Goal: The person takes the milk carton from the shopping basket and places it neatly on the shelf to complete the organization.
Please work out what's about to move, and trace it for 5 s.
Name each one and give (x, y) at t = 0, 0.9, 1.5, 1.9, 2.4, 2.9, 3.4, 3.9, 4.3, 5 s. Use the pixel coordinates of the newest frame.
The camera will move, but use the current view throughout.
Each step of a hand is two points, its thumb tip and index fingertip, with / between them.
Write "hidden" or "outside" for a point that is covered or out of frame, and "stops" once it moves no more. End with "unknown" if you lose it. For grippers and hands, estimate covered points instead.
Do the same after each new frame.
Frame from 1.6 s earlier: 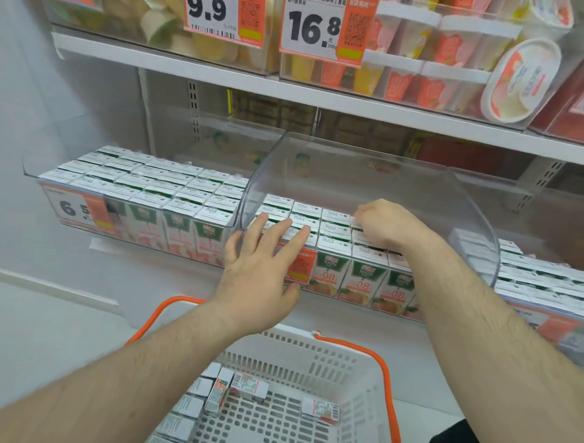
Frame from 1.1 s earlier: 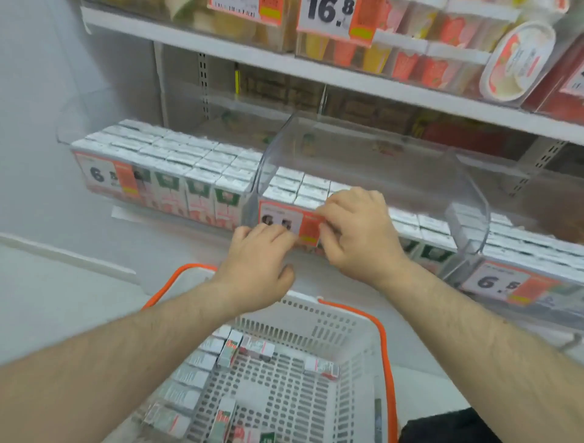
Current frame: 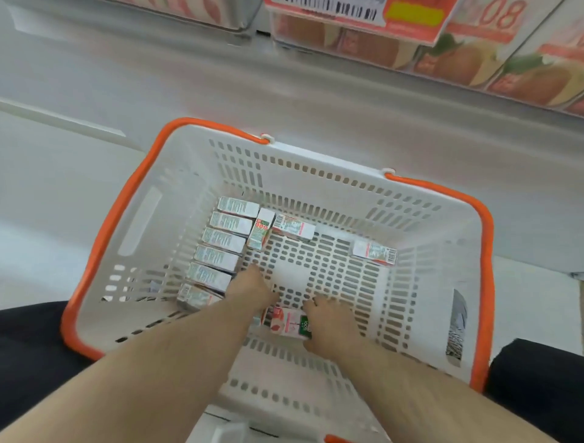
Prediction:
peach juice carton: (289, 322) hidden hidden hidden hidden outside outside outside stops
apple juice carton: (257, 317) (239, 254) hidden hidden hidden hidden hidden outside hidden hidden
left hand: (276, 295)/(257, 275) (305, 130)/(325, 113) (394, 111)/(418, 69) (342, 48)/(368, 21) unknown
right hand: (307, 337)/(308, 306) (430, 193)/outside (470, 55)/outside unknown

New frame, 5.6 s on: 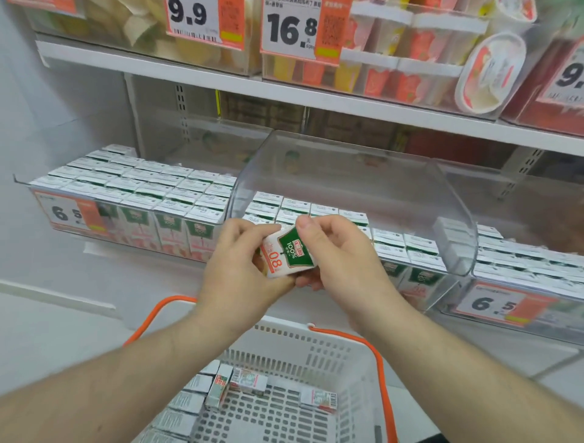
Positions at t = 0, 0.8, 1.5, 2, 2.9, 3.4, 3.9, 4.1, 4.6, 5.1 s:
apple juice carton: (287, 252) (383, 218) (383, 221) stops
peach juice carton: (248, 381) (248, 381) (248, 381) (248, 381) (248, 382) (274, 383) (304, 335) (310, 326) (283, 290) (208, 223)
apple juice carton: (219, 386) (219, 386) (219, 386) (219, 386) (227, 377) (232, 371) (242, 322) (245, 333) (204, 344) (147, 284)
left hand: (297, 273)/(284, 228) (287, 298)/(304, 235) (284, 310)/(298, 253) (212, 358)/(209, 342) (225, 398)/(222, 362) (235, 378)/(227, 354) (241, 285)/(248, 295) (258, 285)/(260, 296) (272, 309)/(277, 284) (204, 236)/(216, 221)
right hand: (296, 217)/(296, 232) (378, 210)/(385, 219) (353, 206)/(362, 198) (264, 336)/(261, 348) (258, 394)/(262, 375) (280, 385)/(284, 369) (303, 340)/(300, 295) (307, 327)/(310, 280) (274, 284)/(291, 252) (206, 238)/(220, 184)

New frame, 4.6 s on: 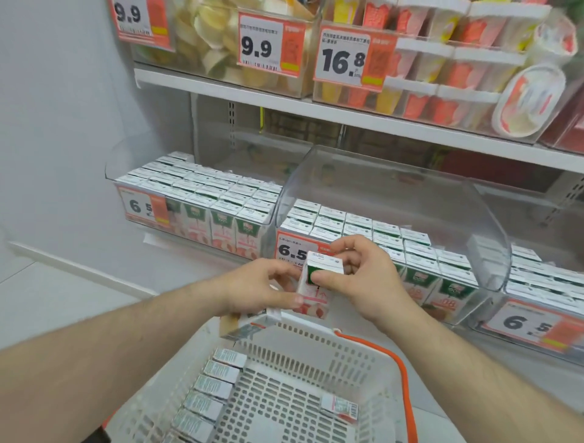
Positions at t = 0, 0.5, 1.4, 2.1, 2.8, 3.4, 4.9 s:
peach juice carton: (318, 285) (262, 221) (198, 157) stops
apple juice carton: (248, 324) (207, 267) (163, 232) (177, 224) (276, 246) (318, 241) (441, 230)
left hand: (308, 301)/(312, 280) (254, 231)/(265, 219) (172, 197)/(151, 200) (167, 172)/(176, 192) (239, 190)/(270, 209) (344, 264)/(329, 230) (319, 287)/(343, 229)
right hand: (310, 279)/(328, 252) (258, 233)/(274, 188) (186, 156)/(203, 163) (184, 122)/(204, 150) (262, 258)/(278, 240) (331, 254)/(324, 237) (443, 228)/(445, 235)

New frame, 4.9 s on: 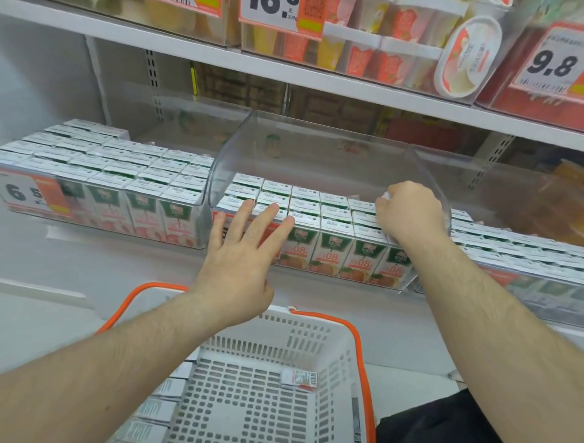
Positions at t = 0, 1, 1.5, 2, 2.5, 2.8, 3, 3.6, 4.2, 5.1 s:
apple juice carton: (387, 198) (388, 217) hidden hidden hidden hidden hidden hidden hidden hidden
peach juice carton: (298, 378) (298, 378) (270, 375) (286, 380) (241, 366) (249, 332) (248, 322) (236, 281) (167, 218) (142, 125)
peach juice carton: (156, 409) (156, 409) (156, 409) (171, 393) (167, 364) (159, 335) (151, 309) (132, 345) (84, 284) (33, 221)
left hand: (266, 270)/(287, 204) (218, 355)/(241, 297) (171, 415)/(151, 398) (179, 414)/(146, 397) (177, 336)/(187, 350) (176, 287)/(201, 309) (178, 265)/(189, 289) (215, 314)/(241, 291) (180, 240)/(147, 213) (74, 169)/(88, 188)
right hand: (390, 196)/(391, 204) (264, 331)/(259, 311) (266, 384)/(270, 363) (298, 396)/(290, 368) (240, 374)/(242, 352) (250, 344)/(248, 319) (254, 330)/(249, 303) (259, 284)/(232, 265) (184, 221)/(169, 223) (134, 100)/(139, 112)

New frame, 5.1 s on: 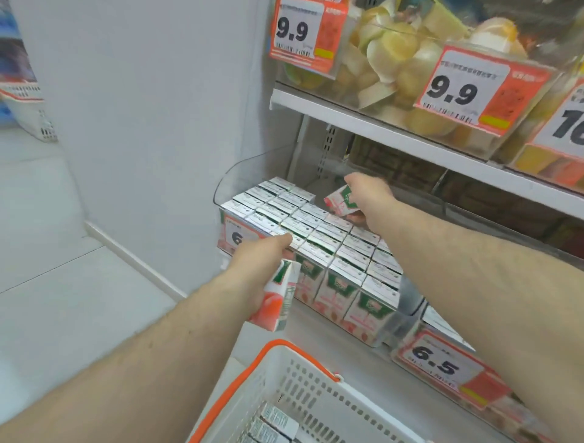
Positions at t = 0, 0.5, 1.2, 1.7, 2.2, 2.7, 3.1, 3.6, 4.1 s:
peach juice carton: (342, 201) (322, 204) stops
peach juice carton: (276, 295) (281, 295) (305, 303) (366, 301) (361, 272) (360, 218) (359, 216) (345, 215) (343, 212)
left hand: (291, 236)/(291, 252) (293, 242)/(293, 260) (296, 236)/(309, 262) (356, 242)/(357, 266) (395, 306)/(381, 253) (346, 270)/(317, 203) (339, 264)/(331, 257) (338, 261)/(330, 255) (337, 271)/(330, 262)
right hand: (344, 179)/(344, 189) (321, 202)/(319, 207) (332, 204)/(324, 213) (374, 291)/(358, 297) (407, 276)/(387, 283) (378, 207)/(370, 208) (357, 203)/(360, 211) (345, 213)/(346, 217) (362, 204)/(361, 209)

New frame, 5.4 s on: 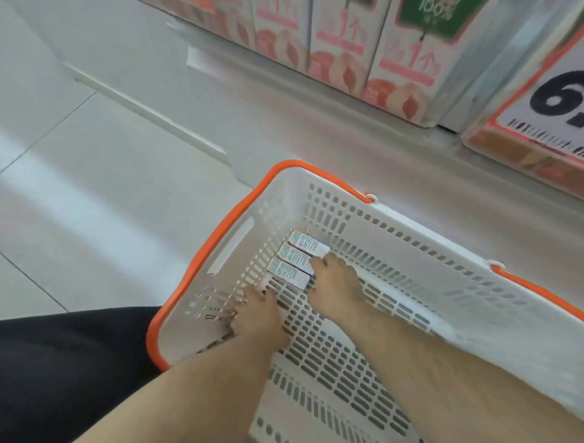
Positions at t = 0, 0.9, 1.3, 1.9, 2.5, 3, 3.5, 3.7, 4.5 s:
peach juice carton: hidden (303, 298) (306, 296) (341, 268) (308, 271) hidden hidden hidden (305, 17)
apple juice carton: hidden (318, 312) (337, 318) (337, 318) (337, 318) (337, 318) hidden hidden hidden
peach juice carton: (288, 273) (375, 316) (373, 321) (433, 330) outside hidden hidden hidden outside
white juice carton: (297, 258) (387, 302) (388, 318) (388, 318) (388, 318) (388, 318) (388, 318) hidden hidden
left hand: (284, 343)/(266, 299) (315, 290)/(321, 309) (316, 282)/(319, 297) (342, 258)/(360, 257) (417, 290)/(464, 235) outside unknown
right hand: (314, 287)/(313, 259) (392, 331)/(389, 313) (387, 338)/(390, 315) (444, 318)/(431, 312) outside unknown

